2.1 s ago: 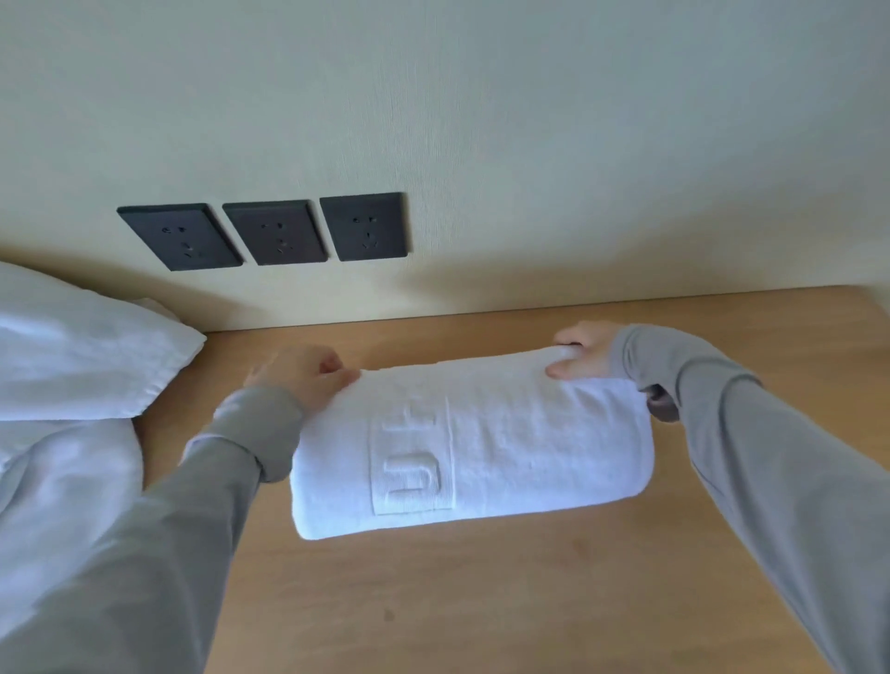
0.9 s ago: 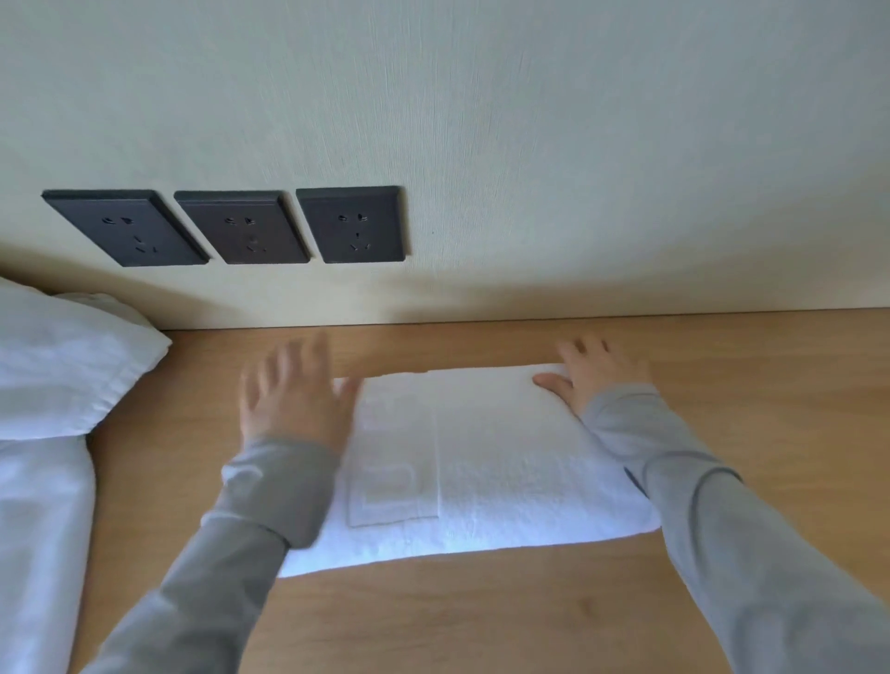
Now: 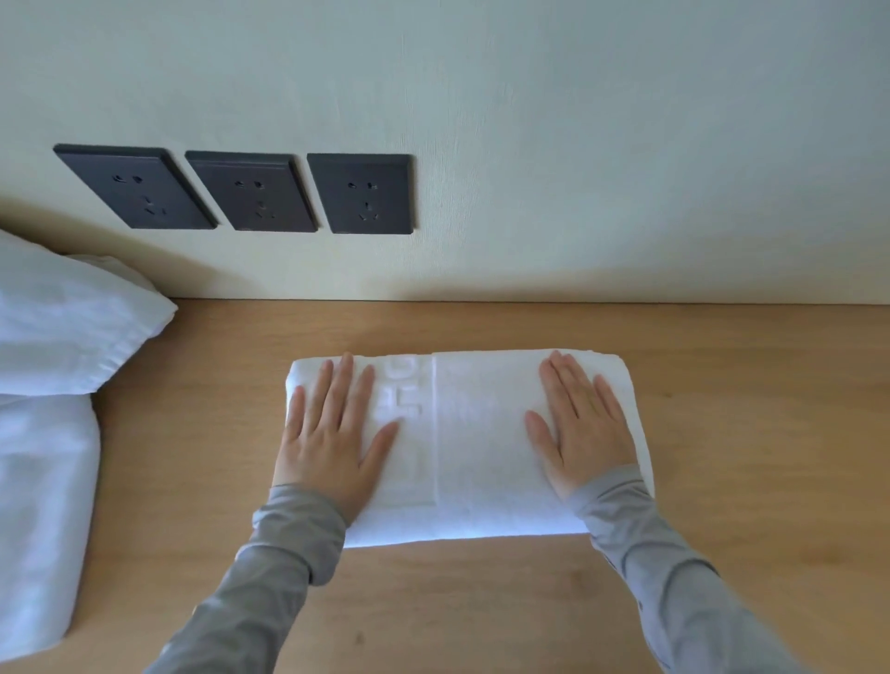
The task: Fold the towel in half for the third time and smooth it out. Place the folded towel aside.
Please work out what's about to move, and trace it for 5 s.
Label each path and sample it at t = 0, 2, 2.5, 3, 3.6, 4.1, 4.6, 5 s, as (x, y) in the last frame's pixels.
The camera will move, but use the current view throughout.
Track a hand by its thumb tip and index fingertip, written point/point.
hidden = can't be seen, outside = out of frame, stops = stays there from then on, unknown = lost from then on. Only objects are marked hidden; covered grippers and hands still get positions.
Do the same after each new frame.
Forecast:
folded white towel with embossed lettering: (466, 445) (568, 423) (836, 348) (794, 370) (766, 353) (793, 320) stops
left hand: (390, 421)/(362, 360) (494, 426)/(500, 446) (877, 363)/(855, 392) (863, 370)/(831, 392) (833, 344)/(799, 389) outside/(863, 408) outside unknown

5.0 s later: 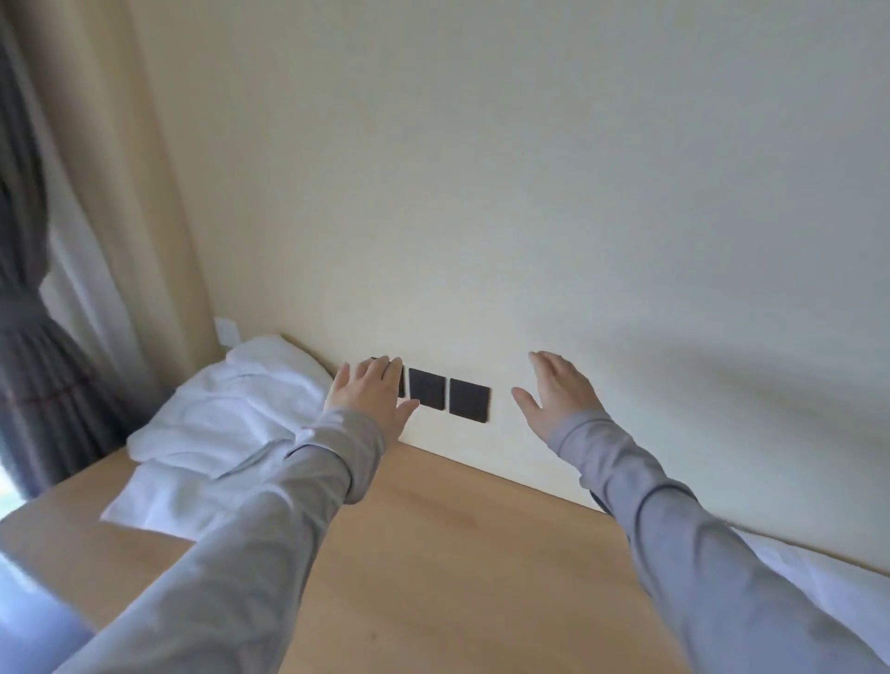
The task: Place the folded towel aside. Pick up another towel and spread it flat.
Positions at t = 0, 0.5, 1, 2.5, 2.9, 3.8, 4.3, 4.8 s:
white hotel towel with embossed logo: (236, 410) (236, 410) (236, 410) (232, 382) (186, 317) (349, 412) (453, 576) (454, 582)
left hand: (418, 388)/(398, 345) (47, 374)/(18, 333) (111, 325)/(97, 298) (241, 333)/(239, 332) (197, 263)/(191, 271) (414, 303)/(406, 312) (397, 512)/(382, 494) (388, 523)/(362, 545)
right hand: (517, 386)/(533, 353) (240, 340)/(255, 301) (226, 317)/(245, 291) (270, 395)/(295, 397) (259, 300)/(275, 291) (423, 413)/(428, 413) (497, 611)/(496, 619) (597, 634)/(615, 657)

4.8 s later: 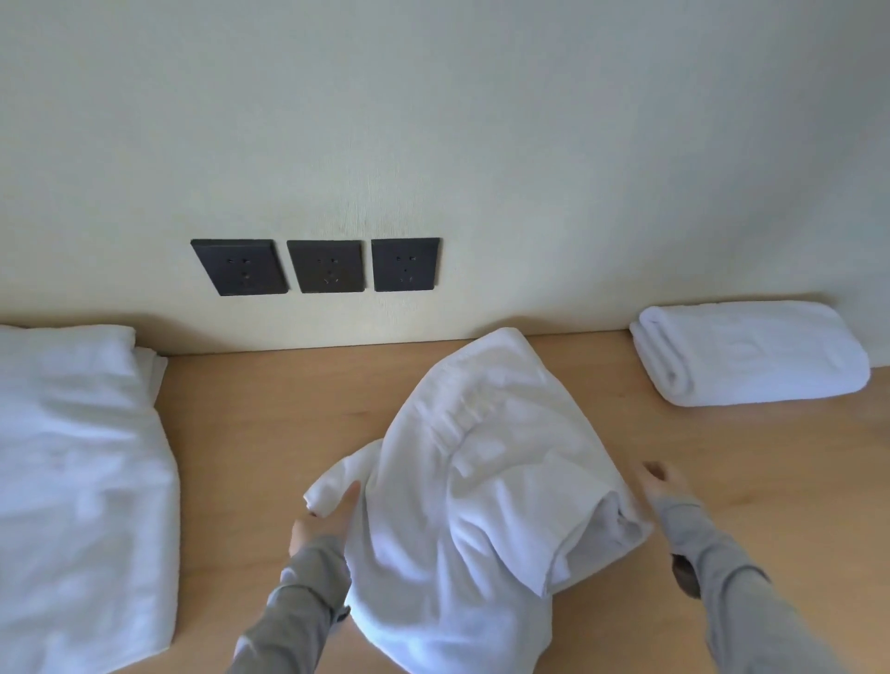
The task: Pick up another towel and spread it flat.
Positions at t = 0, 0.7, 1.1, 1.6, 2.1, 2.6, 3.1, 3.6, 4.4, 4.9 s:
white hotel towel with embossed logo: (473, 493) (497, 469) (482, 480) (503, 484) (488, 462) (477, 464) (476, 470) (488, 466) (494, 478) (501, 478)
left hand: (363, 480)/(328, 513) (344, 429)/(306, 448) (325, 419)/(253, 403) (317, 524)/(255, 539) (267, 546)/(270, 563) (276, 591)/(278, 596) (267, 586)/(266, 583) (298, 598)/(288, 596) (291, 573)/(277, 573) (303, 567)/(287, 570)
right hand: (628, 464)/(636, 469) (623, 414)/(633, 419) (614, 473)/(636, 438) (538, 509)/(536, 471) outside/(272, 603) (316, 543)/(307, 548) (263, 614)/(269, 599) (294, 523)/(285, 528) (377, 438)/(367, 440) (320, 555)/(308, 550)

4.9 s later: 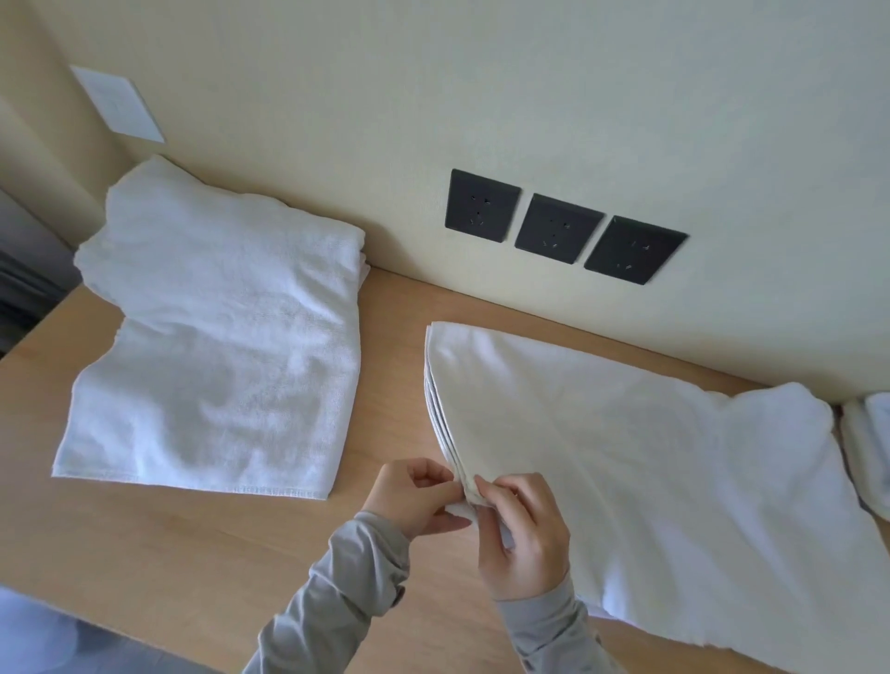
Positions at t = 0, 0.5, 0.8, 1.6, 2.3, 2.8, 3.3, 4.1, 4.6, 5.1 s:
white hotel towel with embossed logo: (667, 500) (662, 495) (665, 489) (683, 449) (673, 441) (821, 377) hidden hidden hidden hidden
left hand: (469, 491)/(457, 488) (455, 484)/(463, 490) (449, 471)/(470, 481) (436, 326)/(461, 314) (444, 271)/(442, 264) (539, 80)/(521, 100) unknown
right hand: (496, 489)/(482, 479) (464, 502)/(474, 487) (490, 479)/(495, 483) (596, 465)/(596, 467) (768, 363)/(767, 376) outside unknown

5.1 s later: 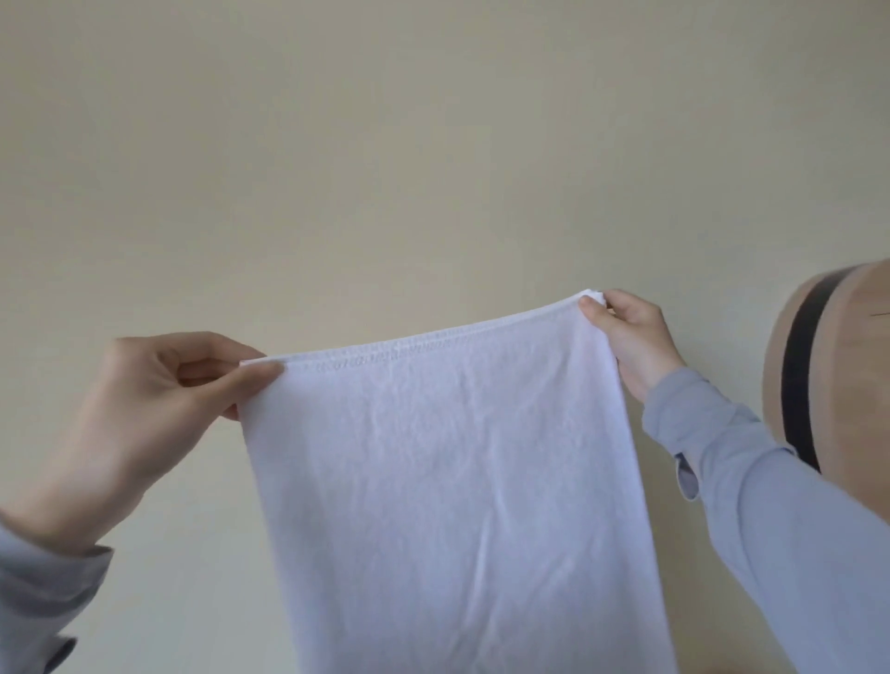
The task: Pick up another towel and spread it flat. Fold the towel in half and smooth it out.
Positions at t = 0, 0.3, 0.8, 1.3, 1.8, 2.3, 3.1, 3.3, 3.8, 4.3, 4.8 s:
white hotel towel with embossed logo: (466, 521) (548, 586) outside outside outside outside stops
left hand: (285, 368)/(273, 365) (330, 500)/(326, 517) outside unknown
right hand: (582, 297)/(589, 324) (531, 334)/(535, 344) outside outside outside outside outside outside outside outside outside

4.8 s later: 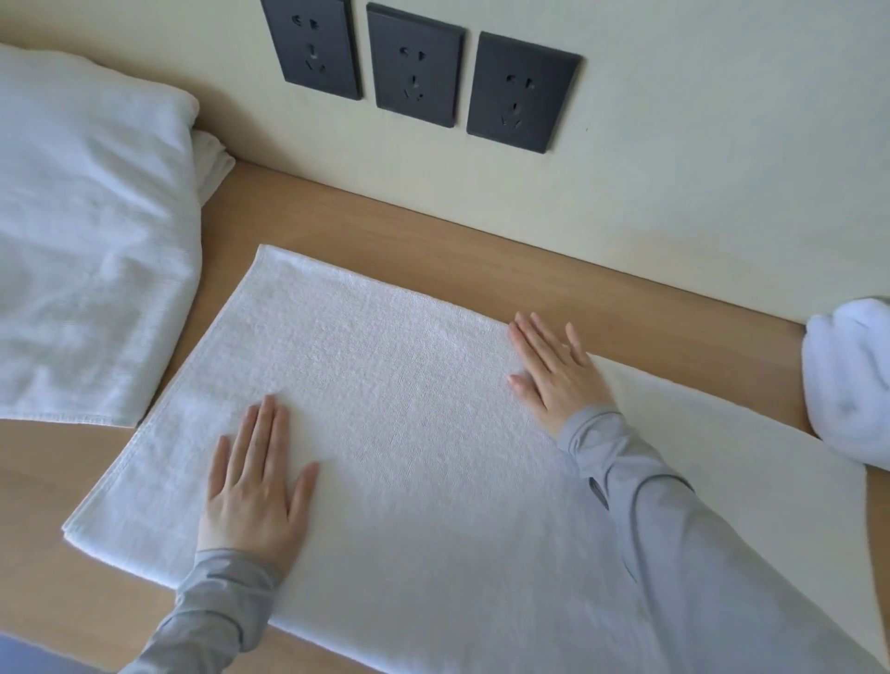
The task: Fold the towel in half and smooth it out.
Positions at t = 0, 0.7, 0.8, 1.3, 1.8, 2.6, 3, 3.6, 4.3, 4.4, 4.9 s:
white hotel towel with embossed logo: (487, 486) (487, 486) (487, 486) (487, 486) (487, 486) (487, 486) (487, 486) (487, 486) (448, 466) stops
left hand: (311, 461)/(279, 407) (314, 461)/(282, 408) (313, 461)/(282, 406) (373, 469)/(344, 414) (572, 533)/(532, 473) (569, 529)/(533, 472) (564, 531)/(535, 469) (566, 536)/(537, 470) (574, 540)/(539, 470) (575, 540)/(541, 470) (564, 535)/(536, 470)
right hand: (515, 372)/(519, 321) (500, 526)/(486, 465) (559, 475)/(552, 421) (630, 418)/(633, 370) (627, 418)/(632, 369) (657, 521)/(641, 465) (739, 449)/(735, 400) (745, 639)/(757, 585) outside outside outside

